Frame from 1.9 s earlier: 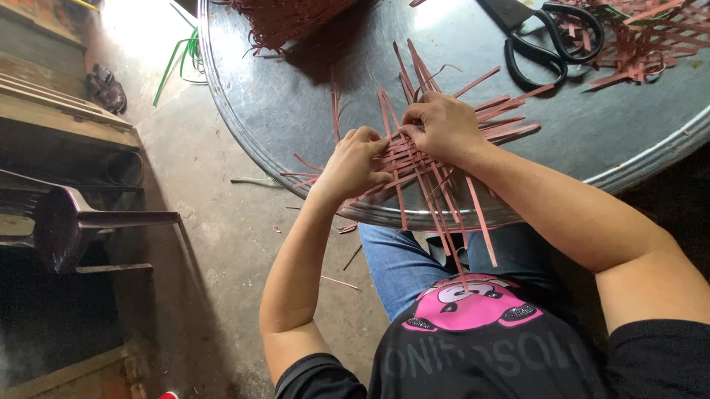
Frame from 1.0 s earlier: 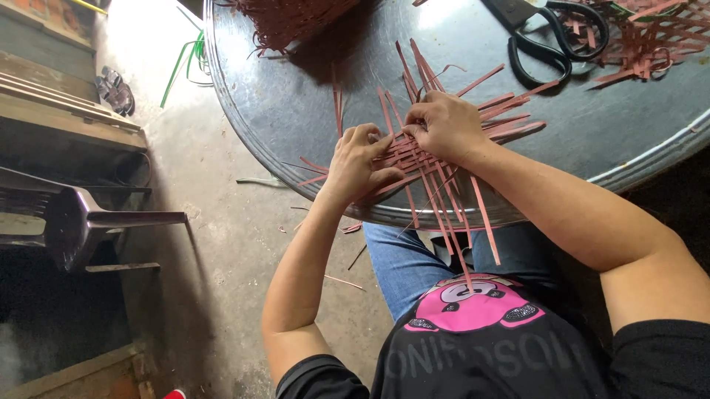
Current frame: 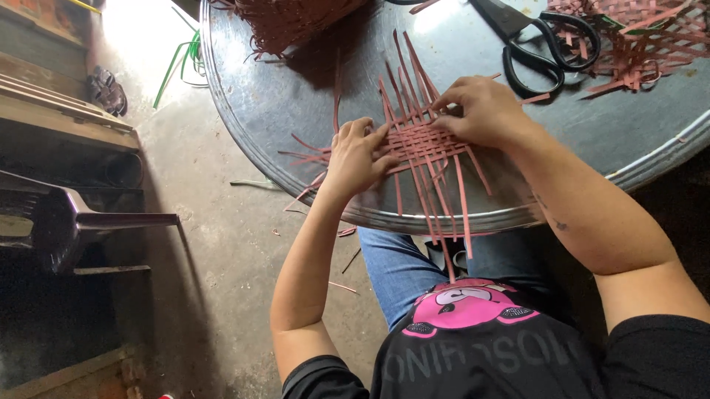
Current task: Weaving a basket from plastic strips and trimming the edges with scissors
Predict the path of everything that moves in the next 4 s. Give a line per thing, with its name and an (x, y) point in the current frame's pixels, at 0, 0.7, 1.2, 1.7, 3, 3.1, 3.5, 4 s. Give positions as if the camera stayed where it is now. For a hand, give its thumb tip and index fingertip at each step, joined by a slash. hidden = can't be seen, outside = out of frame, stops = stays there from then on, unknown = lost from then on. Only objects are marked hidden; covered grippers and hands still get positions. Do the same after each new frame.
left hand: (397, 160)/(389, 126) (422, 140)/(410, 103) (422, 134)/(410, 118) (422, 132)/(410, 125) (411, 125)/(401, 110) (392, 130)/(378, 114) (443, 199)/(421, 169) (398, 191)/(412, 173)
right hand: (431, 124)/(433, 111) (425, 125)/(425, 100) (426, 125)/(428, 107) (428, 126)/(430, 112) (434, 113)/(434, 103) (444, 92)/(450, 80) (456, 123)/(464, 111) (441, 150)/(445, 145)

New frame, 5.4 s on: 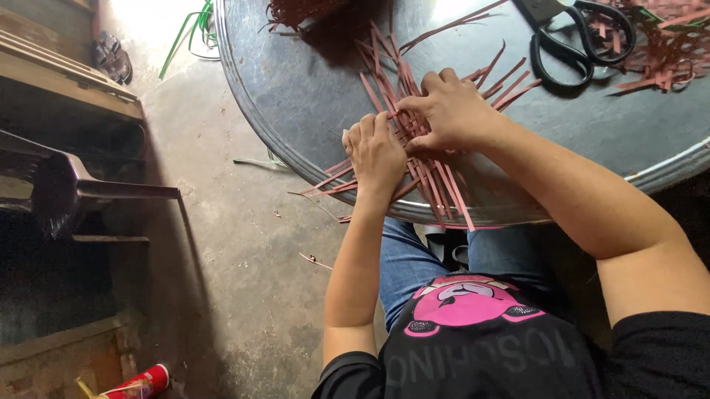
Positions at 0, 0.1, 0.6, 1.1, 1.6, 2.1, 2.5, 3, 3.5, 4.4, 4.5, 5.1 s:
flat woven base of pink plastic strips: (413, 134) (412, 133) (413, 129) (414, 131) (415, 132) (415, 132) (414, 132) (418, 132) (428, 128) stops
left hand: (388, 132)/(386, 117) (388, 130)/(386, 117) (392, 130)/(391, 119) (395, 132)/(391, 125) (408, 155)/(401, 123) (395, 140)/(391, 126) (398, 140)/(396, 128) (416, 138)/(403, 126) (422, 129)/(434, 98) (426, 131)/(429, 108) stops
right hand: (406, 150)/(399, 106) (409, 146)/(402, 103) (412, 140)/(407, 107) (413, 141)/(408, 109) (410, 146)/(410, 111) (409, 148)/(410, 109) (409, 149)/(409, 109) (421, 137)/(424, 107) (455, 130)/(448, 122) (431, 81)/(440, 76) (430, 80)/(441, 79) (426, 83)/(427, 74)

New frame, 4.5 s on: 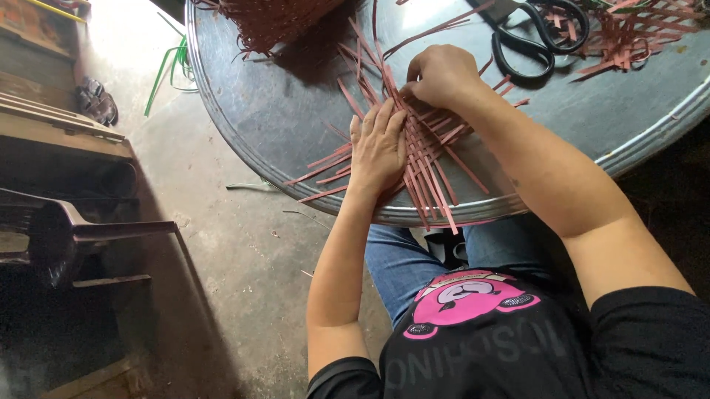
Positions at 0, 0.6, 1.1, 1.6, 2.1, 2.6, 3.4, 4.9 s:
right hand: (402, 87)/(412, 85) (398, 91)/(398, 82) (401, 95)/(399, 91) (404, 93)/(411, 90) (408, 95)/(411, 87) (415, 91)/(415, 84) (406, 90)/(413, 87) (394, 96)/(405, 87)

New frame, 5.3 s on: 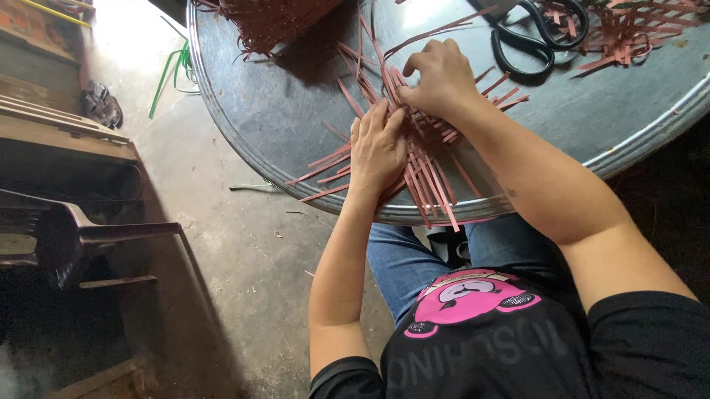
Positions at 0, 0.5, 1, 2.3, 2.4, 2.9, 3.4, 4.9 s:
left hand: (402, 138)/(402, 111) (409, 133)/(405, 118) (419, 141)/(437, 119) (402, 178)/(397, 168) (403, 177)/(397, 168) (399, 175)/(396, 173) (398, 175)/(394, 172) (413, 155)/(421, 134)
right hand: (401, 87)/(407, 73) (444, 150)/(446, 141) (448, 168)/(450, 157) (429, 165)/(426, 158) (429, 164)/(426, 157) (431, 158)/(426, 158) (431, 156)/(426, 156) (438, 142)/(435, 133)

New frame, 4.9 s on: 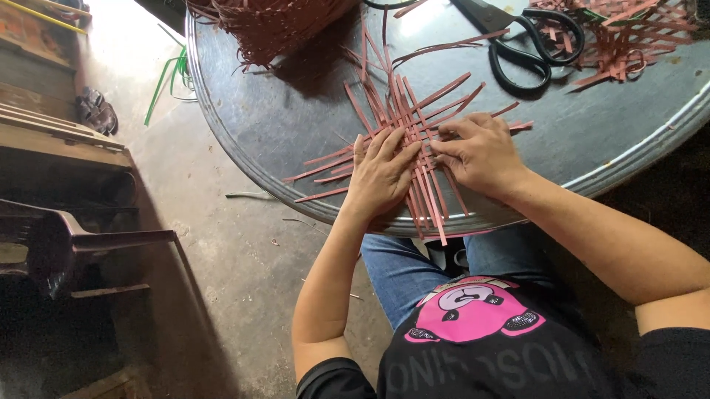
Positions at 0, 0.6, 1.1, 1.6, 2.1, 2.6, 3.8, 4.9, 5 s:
left hand: (411, 169)/(419, 148) (418, 143)/(429, 123) (420, 143)/(426, 124) (421, 142)/(423, 126) (427, 144)/(421, 126) (432, 146)/(421, 127) (426, 145)/(421, 126) (423, 142)/(421, 126) (422, 139)/(420, 125)
right hand: (435, 156)/(433, 147) (436, 159)/(434, 146) (433, 162)/(433, 150) (438, 169)/(430, 153) (434, 172)/(429, 153) (434, 171)/(431, 153) (442, 160)/(438, 151) (436, 162)/(443, 142) (444, 142)/(454, 134)

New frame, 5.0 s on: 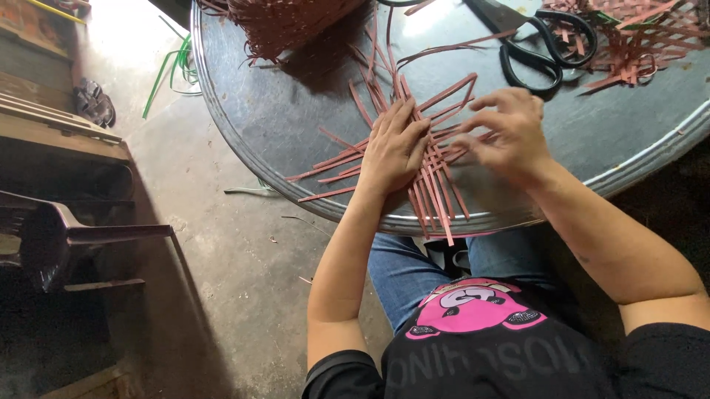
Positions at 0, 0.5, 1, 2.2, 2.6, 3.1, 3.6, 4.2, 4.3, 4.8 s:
left hand: (431, 138)/(429, 123) (375, 119)/(363, 112) (400, 127)/(404, 119) (415, 140)/(399, 118) (414, 139)/(400, 114) (413, 139)/(402, 114) (417, 126)/(401, 120) (416, 126)/(402, 120) (415, 124)/(402, 117) (408, 124)/(400, 118)
right hand: (454, 141)/(464, 134) (501, 130)/(517, 121) (426, 219)/(432, 185) (434, 127)/(434, 107) (430, 127)/(428, 101) (425, 118)/(429, 108) (427, 116)/(436, 107) (426, 110)/(432, 108) (426, 111)/(433, 105) (357, 1)/outside

